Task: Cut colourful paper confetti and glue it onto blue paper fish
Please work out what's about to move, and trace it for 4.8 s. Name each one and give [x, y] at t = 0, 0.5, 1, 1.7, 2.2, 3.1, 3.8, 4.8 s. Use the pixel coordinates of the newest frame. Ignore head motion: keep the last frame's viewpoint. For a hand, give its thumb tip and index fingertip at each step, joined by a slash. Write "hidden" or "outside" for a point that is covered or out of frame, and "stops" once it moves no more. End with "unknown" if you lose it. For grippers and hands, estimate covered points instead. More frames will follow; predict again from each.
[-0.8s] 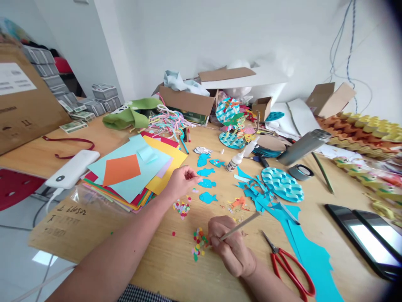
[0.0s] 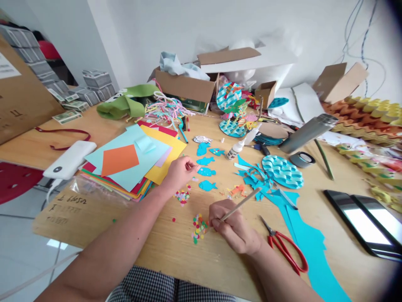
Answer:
thin wooden stick: [236, 208] [231, 205] [232, 147] [229, 146] [228, 146] [227, 147] [225, 148] [234, 148]
left hand: [199, 166]/[193, 170] [191, 165]/[194, 166] [190, 173]/[198, 174] [193, 176]/[200, 177] stops
right hand: [214, 220]/[222, 231] [213, 218]/[217, 231] [218, 152]/[212, 158] [212, 159]/[208, 166] [211, 160]/[208, 166] [212, 159]/[208, 165] [212, 158]/[209, 165] [220, 155]/[215, 160]

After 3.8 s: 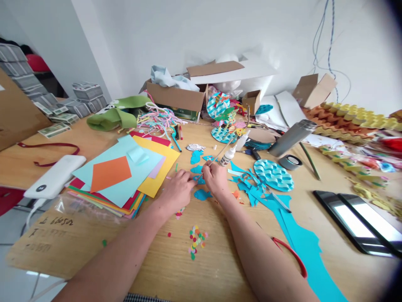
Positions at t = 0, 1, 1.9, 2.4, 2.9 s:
thin wooden stick: [218, 156] [226, 156] [253, 175] [252, 179] [249, 181]
left hand: [188, 187]/[198, 184] [188, 188]/[197, 184] [187, 187]/[195, 181] [187, 186]/[198, 177] [189, 186]/[202, 175]
right hand: [206, 167]/[203, 174] [213, 163]/[209, 169] [236, 175]/[231, 181] [229, 180]/[223, 189] [227, 183]/[221, 192]

